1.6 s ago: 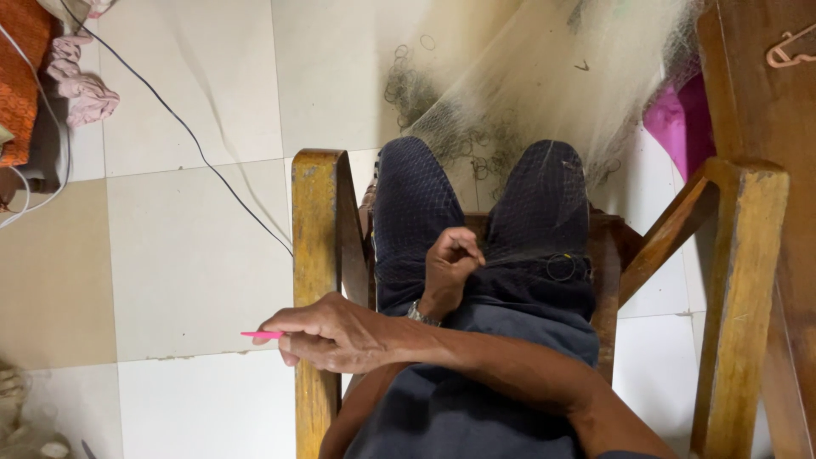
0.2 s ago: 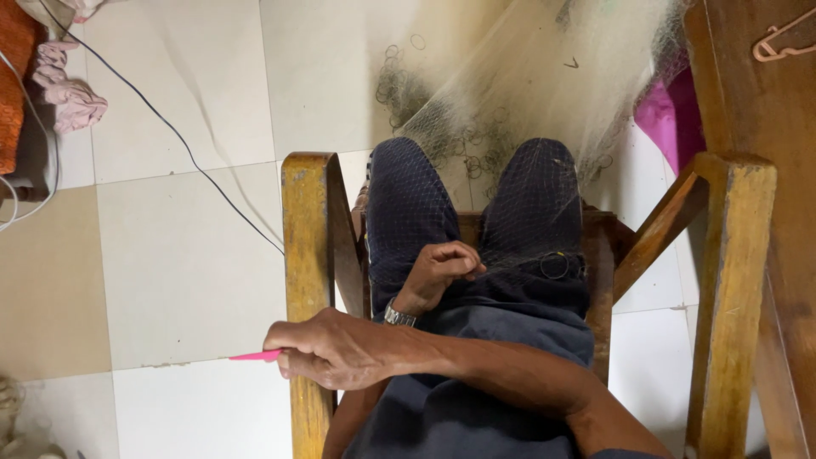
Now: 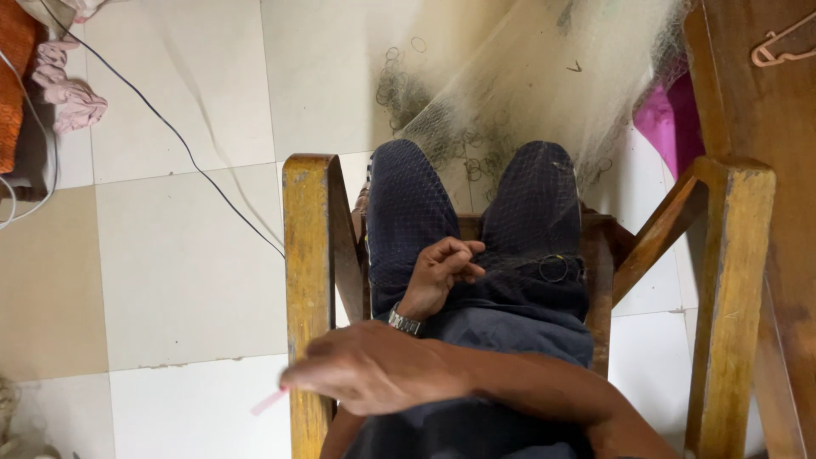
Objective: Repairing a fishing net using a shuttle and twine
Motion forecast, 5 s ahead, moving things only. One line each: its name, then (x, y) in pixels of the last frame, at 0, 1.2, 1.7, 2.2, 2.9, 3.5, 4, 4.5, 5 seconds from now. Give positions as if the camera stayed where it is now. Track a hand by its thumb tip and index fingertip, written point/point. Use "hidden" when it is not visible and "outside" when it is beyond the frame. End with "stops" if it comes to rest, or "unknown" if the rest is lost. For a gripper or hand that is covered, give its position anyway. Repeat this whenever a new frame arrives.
pink netting shuttle: (281, 394) (514, 261) (506, 255) (420, 318) (635, 71) (535, 171) (534, 197) (479, 235) (367, 320)
translucent fishing net: (529, 111) (521, 110) (520, 110) (529, 109) (528, 110) (512, 97) (520, 83) (496, 76) (519, 88)
left hand: (467, 253)/(468, 260) (474, 249)/(476, 255) (472, 247)/(476, 250) (473, 248)/(479, 255) (478, 255)/(482, 252) (467, 241)/(470, 247) (484, 228)/(485, 228) (469, 237)/(467, 237) (479, 208)/(487, 204)
right hand: (313, 377)/(293, 387) (522, 268)/(519, 260) (516, 254)/(507, 248) (432, 300)/(421, 296) (670, 18)/(659, 28) (536, 177)/(528, 172) (537, 202)/(531, 194) (484, 233)/(480, 233) (375, 310)/(373, 314)

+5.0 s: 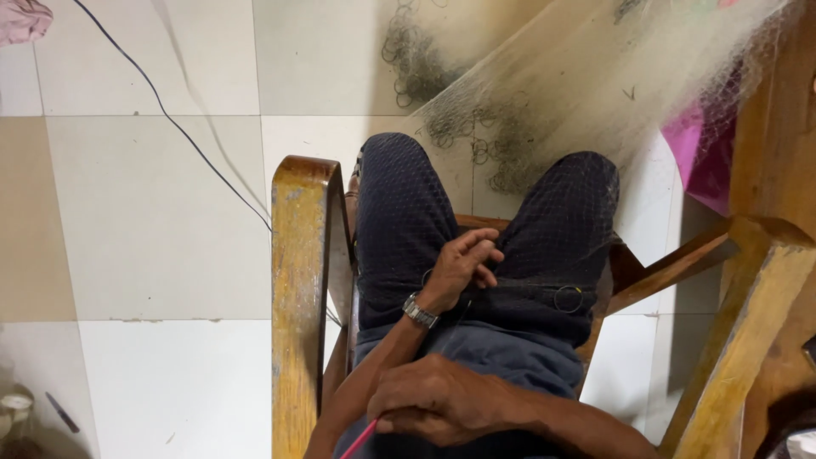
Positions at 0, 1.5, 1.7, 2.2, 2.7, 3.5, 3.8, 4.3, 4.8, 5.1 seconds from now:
pink netting shuttle: (367, 433) (544, 295) (525, 280) (554, 273) (569, 276) (569, 265) (587, 252) (578, 238) (570, 221) (564, 216)
translucent fishing net: (558, 112) (567, 126) (554, 128) (553, 128) (536, 125) (546, 137) (551, 141) (536, 134) (514, 136) (518, 136)
left hand: (491, 244)/(499, 234) (492, 246)/(492, 244) (495, 249)/(496, 249) (496, 251)/(499, 251) (532, 285)/(533, 280) (484, 326)/(485, 311) (476, 344)/(479, 332) (478, 347)/(475, 342) (474, 357)/(471, 352) (474, 358)/(469, 353)
right hand: (378, 427)/(373, 419) (543, 286)/(534, 287) (526, 278)/(521, 280) (554, 263)/(548, 263) (571, 268)/(565, 269) (568, 255)/(565, 257) (586, 243)/(584, 244) (576, 230)/(572, 231) (570, 210)/(567, 212) (559, 207)/(559, 210)

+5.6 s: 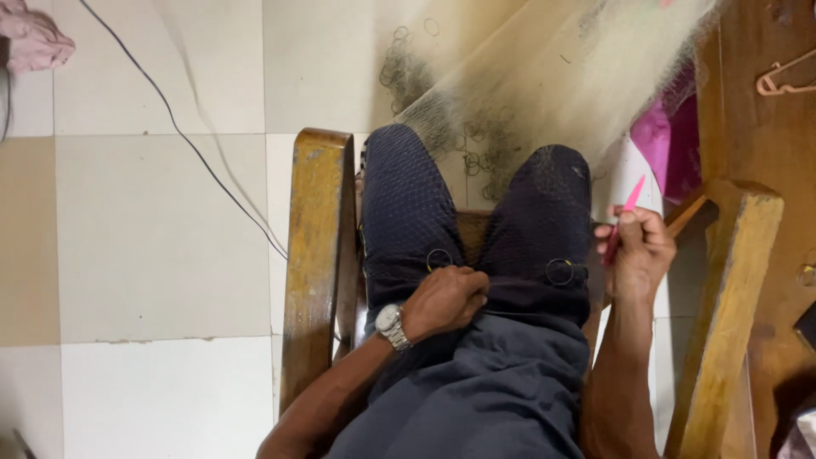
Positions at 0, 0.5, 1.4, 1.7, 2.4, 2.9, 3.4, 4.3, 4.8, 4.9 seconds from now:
pink netting shuttle: (624, 219) (487, 293) (460, 180) (454, 153) (436, 171) (355, 129) (359, 51) (347, 116) (366, 133) (366, 132)
translucent fishing net: (538, 106) (563, 108) (547, 110) (544, 105) (568, 13) (579, 60) (575, 61) (584, 43) (587, 47) (584, 51)
left hand: (483, 297)/(481, 295) (503, 275)/(522, 268) (462, 184)/(461, 187) (464, 154)/(474, 157) (412, 176)/(415, 156) (488, 195)/(495, 196) (479, 202)/(490, 217) (501, 185)/(506, 182) (488, 188)/(490, 196) (485, 194)/(488, 201)
right hand: (624, 210)/(621, 217) (492, 295)/(481, 302) (563, 272)/(570, 272) (559, 276)/(568, 263) (449, 176)/(440, 170) (397, 129)/(362, 131) (379, 60)/(363, 47) (380, 123)/(359, 107) (389, 135)/(370, 124) (390, 135)/(368, 124)

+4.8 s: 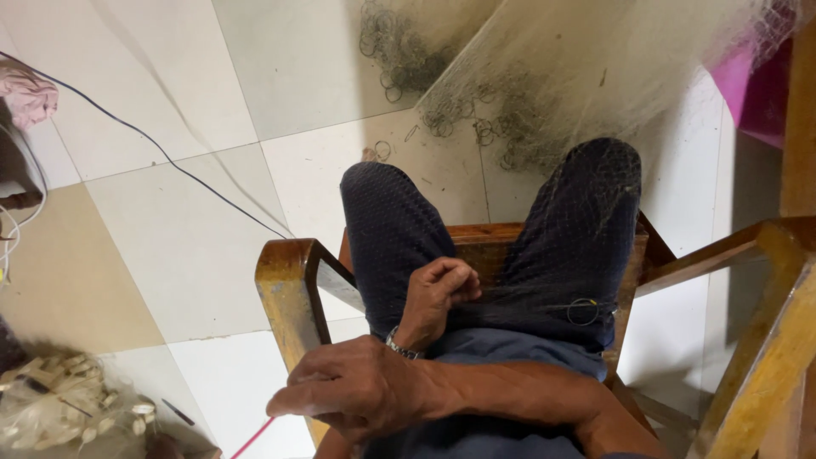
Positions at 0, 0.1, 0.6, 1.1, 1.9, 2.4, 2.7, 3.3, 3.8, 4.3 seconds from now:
pink netting shuttle: (268, 423) (267, 424) (282, 435) (534, 313) (527, 302) (523, 305) (521, 307) (516, 303) (519, 312) (512, 318)
translucent fishing net: (576, 84) (573, 86) (572, 90) (575, 93) (574, 94) (573, 98) (576, 99) (575, 102) (577, 108) (576, 109)
left hand: (467, 269)/(471, 278) (465, 273)/(470, 278) (466, 282)/(468, 288) (471, 292)/(471, 296) (475, 289)/(475, 291) (477, 288)/(476, 276) (492, 296)/(493, 295) (480, 295)/(481, 301) stops
right hand: (300, 390)/(272, 405) (300, 396)/(269, 408) (316, 416)/(282, 423) (502, 316)/(493, 309) (491, 304)/(489, 306) (487, 307)/(485, 307) (489, 307)/(484, 306) (484, 304)/(479, 304) (530, 322)/(522, 304) (520, 324)/(510, 312)

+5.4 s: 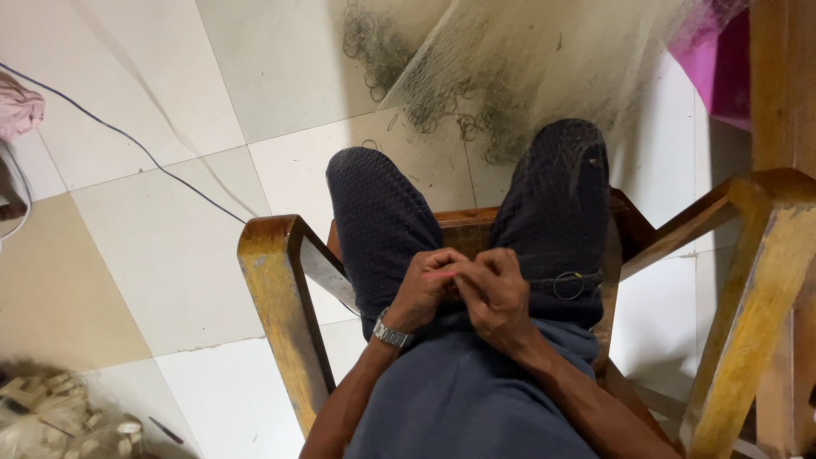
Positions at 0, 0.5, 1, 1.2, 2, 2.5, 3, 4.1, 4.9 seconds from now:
pink netting shuttle: (456, 270) (487, 418) (523, 394) (518, 396) (529, 378) (542, 362) (544, 366) (516, 360) (512, 372)
left hand: (468, 265)/(469, 268) (459, 259)/(462, 271) (448, 263)/(458, 267) (448, 264)/(457, 263) (448, 269)/(448, 273) (447, 266)/(446, 269) (448, 265)/(445, 273) (468, 284)/(454, 260) (469, 285)/(453, 262)
right hand: (459, 273)/(452, 267) (491, 411)/(471, 410) (523, 395)/(514, 400) (515, 394)/(512, 406) (521, 372)/(520, 383) (532, 354)/(532, 364) (532, 358)/(532, 367) (510, 370)/(495, 361) (504, 382)/(484, 373)

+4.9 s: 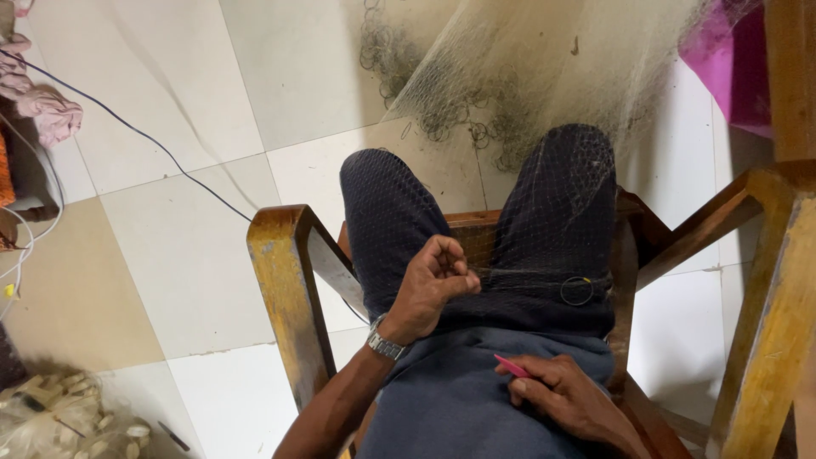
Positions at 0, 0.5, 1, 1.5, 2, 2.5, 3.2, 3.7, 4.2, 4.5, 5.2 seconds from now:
pink netting shuttle: (520, 372) (524, 363) (541, 319) (512, 305) (606, 311) (564, 334) (553, 336) (525, 279) (541, 249) (536, 250) (488, 262)
translucent fishing net: (551, 80) (551, 82) (549, 85) (557, 82) (537, 86) (529, 93) (530, 95) (535, 92) (534, 94) stops
left hand: (476, 281)/(460, 257) (479, 285)/(465, 259) (478, 288)/(466, 264) (485, 276)/(471, 246) (473, 286)/(461, 271) (454, 287)/(454, 272) (467, 279)/(455, 266) (472, 284)/(463, 260) (474, 286)/(469, 263) stops
right hand: (512, 381)/(492, 374) (523, 368)/(496, 362) (535, 330)/(523, 323) (499, 283)/(487, 283) (603, 319)/(580, 300) (564, 339)/(541, 327) (554, 345)/(541, 339) (543, 276)/(524, 272) (532, 252)/(517, 253) (525, 255)/(509, 255) (496, 244)/(495, 240)

